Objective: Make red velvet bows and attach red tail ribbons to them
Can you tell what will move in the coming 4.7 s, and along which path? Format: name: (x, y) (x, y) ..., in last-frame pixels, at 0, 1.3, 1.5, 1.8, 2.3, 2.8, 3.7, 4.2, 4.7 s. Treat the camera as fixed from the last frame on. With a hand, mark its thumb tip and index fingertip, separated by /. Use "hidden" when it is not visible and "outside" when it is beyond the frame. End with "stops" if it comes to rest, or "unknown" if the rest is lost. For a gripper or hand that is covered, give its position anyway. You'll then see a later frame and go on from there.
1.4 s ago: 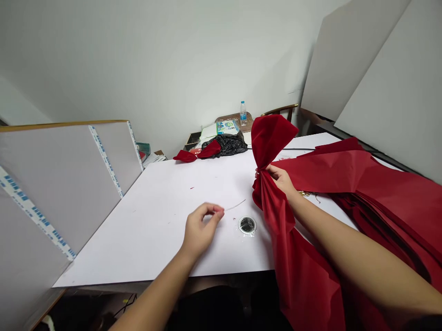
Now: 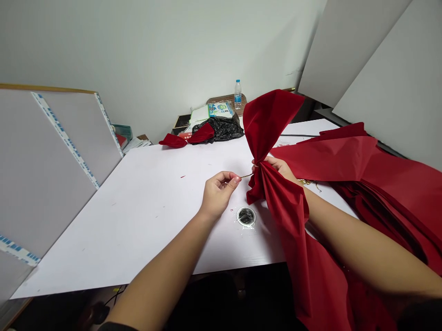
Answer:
red velvet bow with tails: (276, 191) (262, 202) (263, 202) (263, 202) (255, 206) (251, 205) (250, 205) (249, 205) (260, 206)
left hand: (243, 177)/(238, 180) (234, 176)/(232, 178) (239, 178)/(233, 180) (246, 185)/(241, 182) (246, 187)/(248, 184) (240, 186)/(246, 184) (237, 183)/(241, 185) (238, 184)/(241, 186) (242, 186)/(246, 185)
right hand: (255, 171)/(254, 164) (250, 177)/(250, 170) (251, 173)/(250, 169) (251, 174)/(250, 170) (244, 182)/(244, 175) stops

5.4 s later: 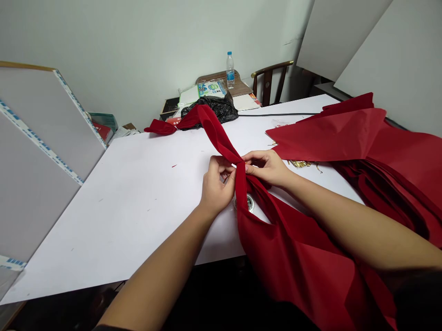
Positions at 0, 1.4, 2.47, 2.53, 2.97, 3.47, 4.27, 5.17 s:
red velvet bow with tails: (257, 189) (259, 197) (257, 188) (257, 188) (262, 186) (261, 201) (261, 192) (257, 192)
left hand: (240, 169)/(230, 164) (240, 169)/(239, 170) (238, 169)/(237, 171) (238, 169)/(238, 171) (228, 163)/(233, 163) (233, 172)/(237, 171) (235, 168)/(238, 167) (230, 171)/(236, 168)
right hand: (240, 173)/(237, 165) (243, 171)/(241, 166) (241, 172)/(242, 166) (241, 171)/(242, 163) (242, 167)/(245, 164) (239, 186)/(239, 160) (237, 169)/(248, 160) (239, 166)/(241, 164)

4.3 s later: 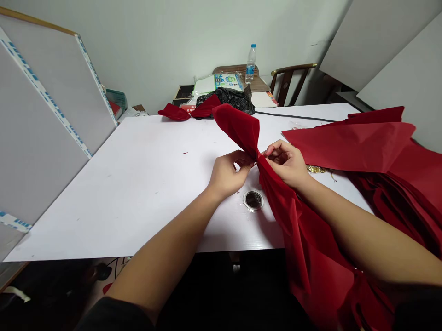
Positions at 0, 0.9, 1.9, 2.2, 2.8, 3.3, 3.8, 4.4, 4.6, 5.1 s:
right hand: (257, 163)/(267, 156) (259, 160)/(258, 159) (257, 166)/(264, 165) (259, 162)/(263, 164) (257, 162)/(260, 163) (257, 166)/(261, 168) (258, 163)/(263, 166) (256, 167)/(255, 169) (254, 166)/(255, 167) (258, 163)/(258, 163)

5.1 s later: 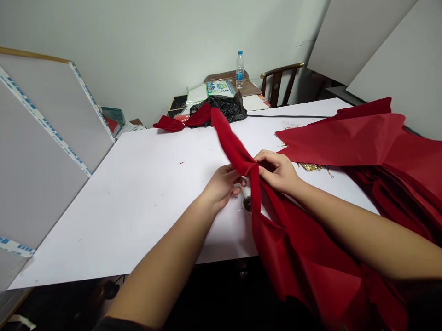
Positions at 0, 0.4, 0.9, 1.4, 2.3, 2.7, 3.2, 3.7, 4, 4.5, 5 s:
red velvet bow with tails: (269, 196) (271, 190) (267, 194) (270, 197) (270, 192) (266, 195) (269, 195) (276, 199) (269, 202) (252, 187) (247, 185)
right hand: (251, 168)/(251, 168) (249, 171)/(253, 168) (248, 174)/(251, 172) (248, 169)/(247, 169) (248, 174)/(248, 173) (247, 173)/(248, 172) (251, 174)/(249, 173) (251, 184)/(249, 174) (250, 176)/(247, 176) (256, 168)/(257, 165) (256, 173)/(257, 170)

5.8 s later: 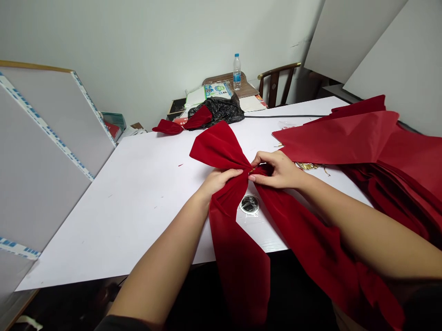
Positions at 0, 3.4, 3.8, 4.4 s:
red velvet bow with tails: (242, 187) hidden (377, 301) (377, 301)
left hand: (246, 170)/(246, 168) (240, 185)/(244, 188) stops

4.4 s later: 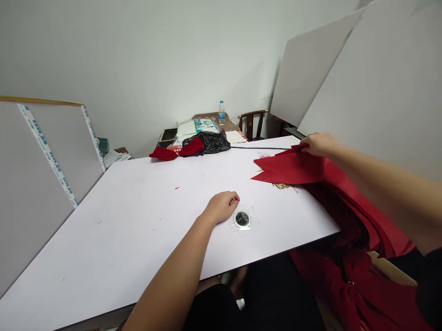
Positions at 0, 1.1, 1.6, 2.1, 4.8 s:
red velvet ribbon strip with notched ends: (323, 165) hidden hidden hidden (203, 181)

